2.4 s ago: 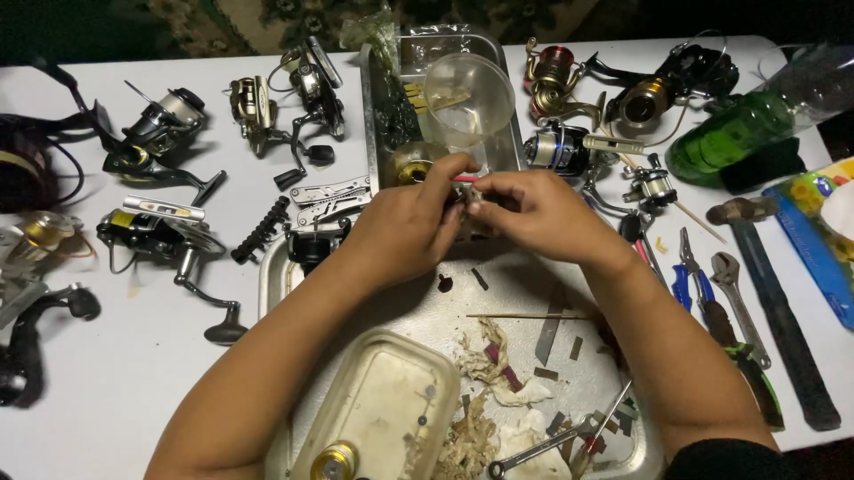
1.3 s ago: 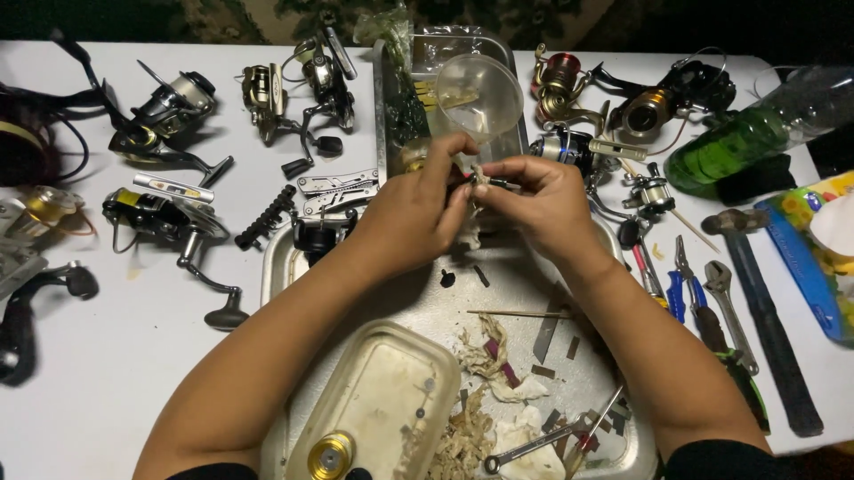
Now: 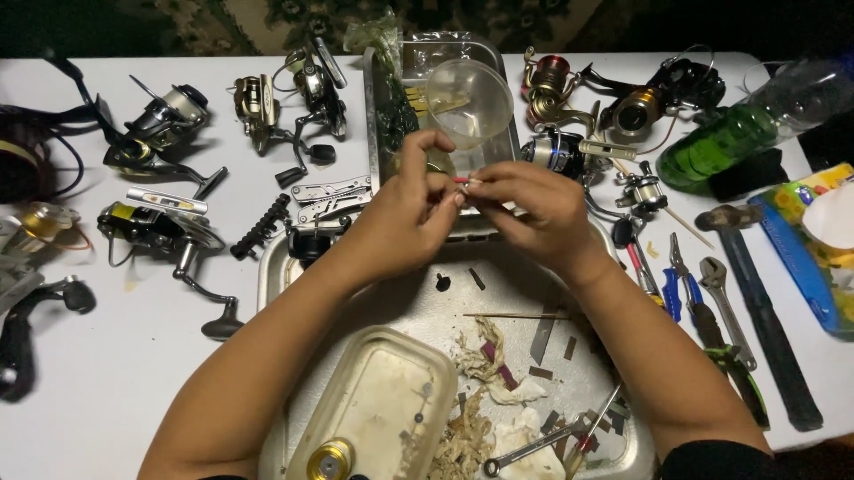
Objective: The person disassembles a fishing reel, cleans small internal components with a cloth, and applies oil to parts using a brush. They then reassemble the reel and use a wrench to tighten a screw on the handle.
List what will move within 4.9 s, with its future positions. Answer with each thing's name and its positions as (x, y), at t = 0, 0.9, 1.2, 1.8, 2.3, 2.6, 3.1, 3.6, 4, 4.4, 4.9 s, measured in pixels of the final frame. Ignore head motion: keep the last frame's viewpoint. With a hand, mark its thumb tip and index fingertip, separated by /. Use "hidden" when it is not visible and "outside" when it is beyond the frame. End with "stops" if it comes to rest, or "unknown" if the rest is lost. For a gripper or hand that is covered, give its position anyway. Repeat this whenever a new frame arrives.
reel crank handle with black knob: (458, 200) (461, 209) (464, 218) (460, 219) (460, 217) (456, 215) (455, 222) (459, 238) (463, 252) (455, 262) (442, 264)
small soiled wad of tissue: (471, 187) (497, 159) (476, 177) (458, 159) (474, 182) (466, 178) (487, 191) (471, 174) (494, 172) (493, 165) (484, 175)
left hand: (455, 206)/(452, 154) (454, 201)/(461, 152) (468, 190)/(484, 202) (476, 194)/(489, 190) (471, 198)/(469, 174) (469, 194)/(473, 192) (472, 201)/(470, 195) (473, 203)/(486, 166) (477, 220)/(496, 171) (474, 225)/(493, 168) (462, 225)/(489, 170)
right hand: (471, 204)/(471, 195) (519, 145)/(522, 130) (479, 190)/(483, 178) (488, 196)/(481, 186) (481, 198)/(477, 174) (477, 186)/(476, 173) (481, 199)/(479, 187) (478, 185)/(477, 176) (493, 177)/(482, 169) (492, 175)/(482, 149) (479, 186)/(470, 152)

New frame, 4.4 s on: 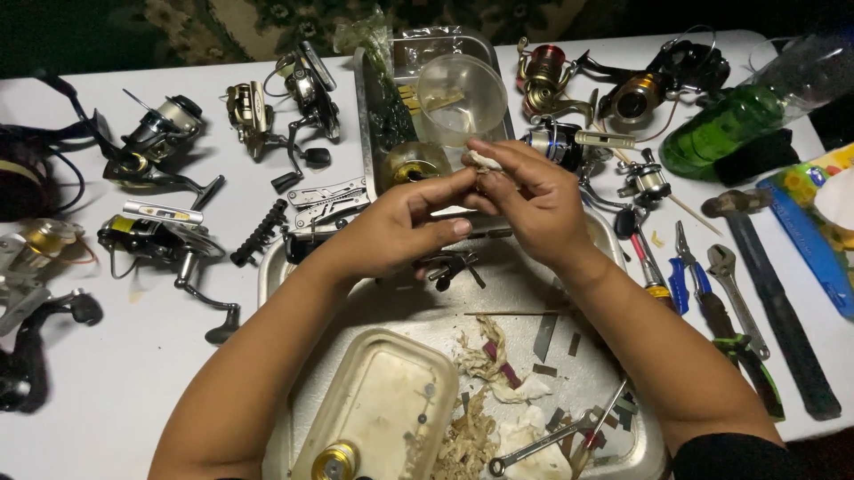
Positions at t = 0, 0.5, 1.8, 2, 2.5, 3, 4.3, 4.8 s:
reel crank handle with black knob: (448, 263) (436, 265) (432, 208) (435, 211) (434, 212) (440, 209) (472, 199) (467, 195)
small soiled wad of tissue: (483, 163) (474, 173) (453, 190) (453, 191) (454, 194) (455, 197) (510, 168) (500, 190)
left hand: (465, 225)/(483, 165) (453, 225)/(480, 168) (436, 190)/(426, 111) (436, 198)/(424, 106) (438, 204)/(424, 103) (438, 198)/(418, 98) (463, 199)/(469, 190) (460, 197)/(469, 200)
right hand: (482, 173)/(471, 147) (469, 185)/(458, 151) (460, 204)/(456, 186) (457, 210)/(447, 199) (454, 214)/(458, 198) (459, 202)/(455, 187) (496, 168)/(495, 148) (471, 194)/(472, 179)

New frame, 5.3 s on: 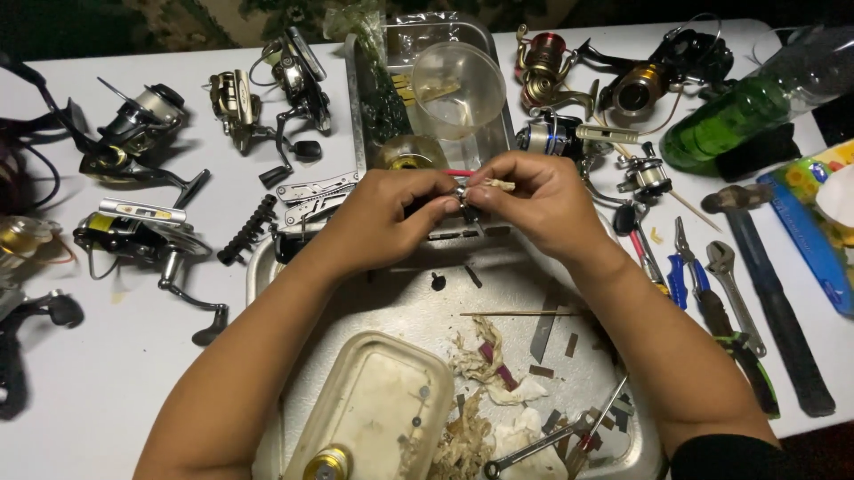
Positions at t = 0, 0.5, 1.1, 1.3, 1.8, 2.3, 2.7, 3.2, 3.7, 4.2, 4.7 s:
reel crank handle with black knob: (463, 200) (451, 178) (451, 175) (447, 179) (443, 171) (447, 174) (449, 179) (451, 177) (452, 181) stops
small soiled wad of tissue: (495, 185) (490, 157) (466, 171) (502, 161) (502, 165) (476, 162) (471, 166) (464, 173) (457, 179) (453, 187) (458, 179)
left hand: (454, 203)/(464, 196) (436, 183)/(462, 172) (445, 189)/(461, 163) (444, 184)/(461, 166) (435, 177)/(456, 164) (441, 182)/(459, 164) (447, 184)/(464, 164) (449, 184)/(462, 165) (447, 192)/(461, 173) (449, 189)/(471, 175) (446, 185)/(473, 169)
right hand: (469, 198)/(468, 186) (488, 167)/(497, 150) (465, 180)/(459, 172) (494, 164)/(490, 152) (511, 150)/(498, 152) (476, 171)/(474, 158) (466, 170)/(460, 165) (469, 179)/(461, 167) (462, 180)/(451, 186) (455, 190)/(452, 200) (462, 184)/(459, 195)

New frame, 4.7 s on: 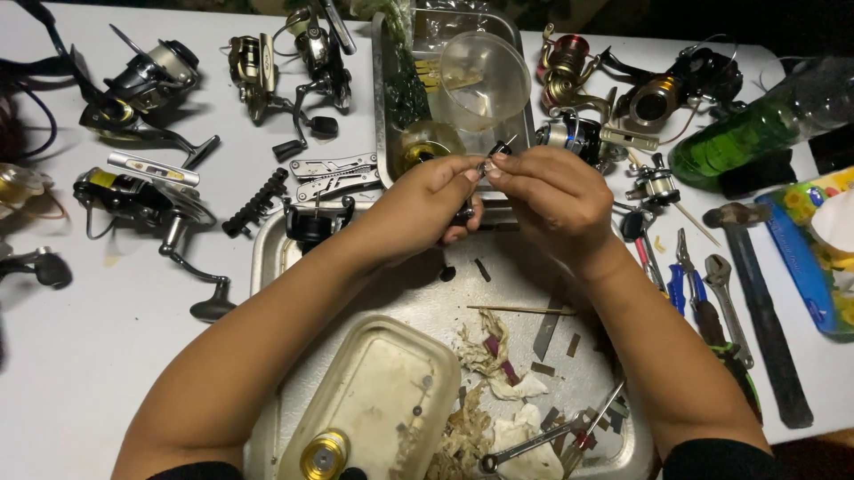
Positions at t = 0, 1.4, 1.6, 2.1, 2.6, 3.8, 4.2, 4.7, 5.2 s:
reel crank handle with black knob: (479, 176) (476, 176) (472, 175) (477, 169) (463, 149) (471, 159) (471, 177) (471, 169) (476, 164)
small soiled wad of tissue: (490, 167) (518, 151) (505, 154) (490, 160) (562, 161) hidden hidden hidden (553, 144)
left hand: (475, 172)/(500, 160) (468, 167)/(494, 154) (463, 167)/(489, 151) (468, 167)/(497, 151) (465, 149)/(478, 140) (479, 171)/(493, 146) (472, 179)/(486, 169) (475, 166)/(498, 154) (478, 170)/(494, 148)
right hand: (493, 172)/(489, 183) (523, 156)/(526, 153) (513, 167)/(510, 162) (496, 172)/(481, 171) (580, 129)/(562, 134) (508, 157)/(501, 154) (521, 148)/(506, 162) (573, 133)/(540, 136) (540, 147)/(535, 125)

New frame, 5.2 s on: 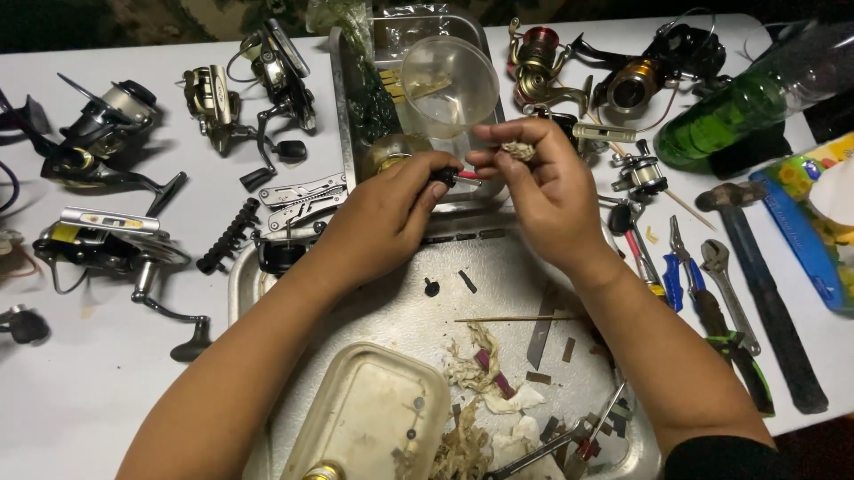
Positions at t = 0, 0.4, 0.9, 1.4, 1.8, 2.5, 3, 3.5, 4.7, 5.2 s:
reel crank handle with black knob: (440, 181) (441, 183) (487, 206) (516, 232) (416, 217) (450, 256) (433, 270) (403, 284) (412, 358) (380, 410)
small soiled wad of tissue: (518, 152) (465, 183) (509, 218) (542, 243) (556, 259) hidden hidden hidden hidden (520, 315)
rectangular translucent plastic tub: (364, 425) (364, 425) (364, 425) (364, 425) (364, 425) (364, 425) (364, 425) (364, 425) (367, 405) (364, 389)
left hand: (443, 188)/(458, 162) (419, 193)/(440, 161) (454, 179)/(467, 180) (478, 212)/(494, 204) (365, 205)/(406, 191) (445, 265)/(458, 198) (417, 280)/(431, 210) (304, 277)/(312, 239) (362, 314)/(364, 306) (344, 305)/(349, 298)
right hand: (505, 157)/(497, 134) (456, 192)/(466, 200) (499, 215)/(518, 200) (527, 241)/(538, 230) (539, 257)/(542, 253) (469, 269)/(450, 240) (453, 248)/(449, 229) (425, 267)/(433, 260) (430, 333)/(417, 314) (395, 365)/(388, 362)

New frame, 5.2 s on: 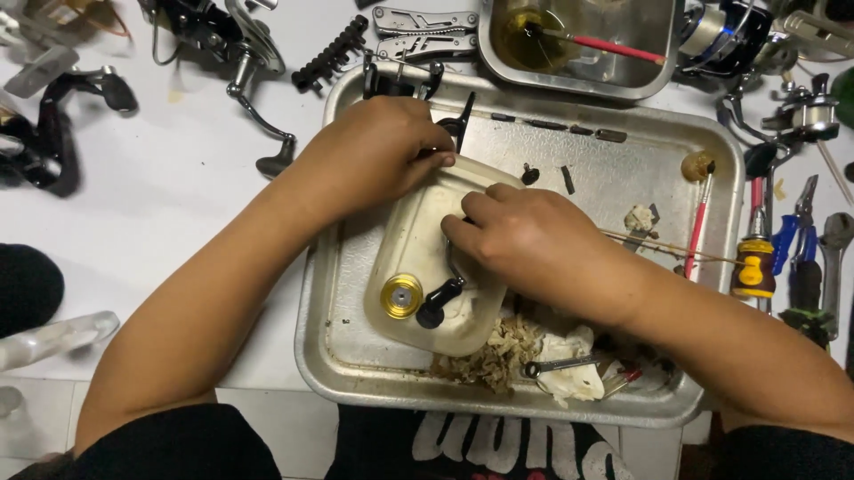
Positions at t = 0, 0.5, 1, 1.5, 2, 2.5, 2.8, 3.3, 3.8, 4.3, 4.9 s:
rectangular translucent plastic tub: (442, 253) (441, 272) stops
small black screw cap: (530, 175) (529, 176) (528, 176) (623, 171) (667, 171) (645, 178) (637, 178) (630, 181) (632, 153) outside outside
left hand: (445, 161)/(449, 157) (448, 173)/(442, 155) (447, 45)/(451, 26) (494, 117)/(502, 106) (481, 103)/(487, 120) (473, 84)/(480, 113) (472, 87)/(477, 113) (475, 88)/(482, 113) (623, 172)/(638, 123) outside outside
right hand: (479, 239)/(474, 233) (486, 217)/(480, 206) (525, 185)/(524, 164) (614, 183)/(639, 168) (665, 183)/(725, 139) (641, 193)/(704, 142) (630, 195)/(688, 145) (628, 197)/(652, 165) (628, 165)/(671, 138) (677, 13)/outside (617, 64)/(634, 30)

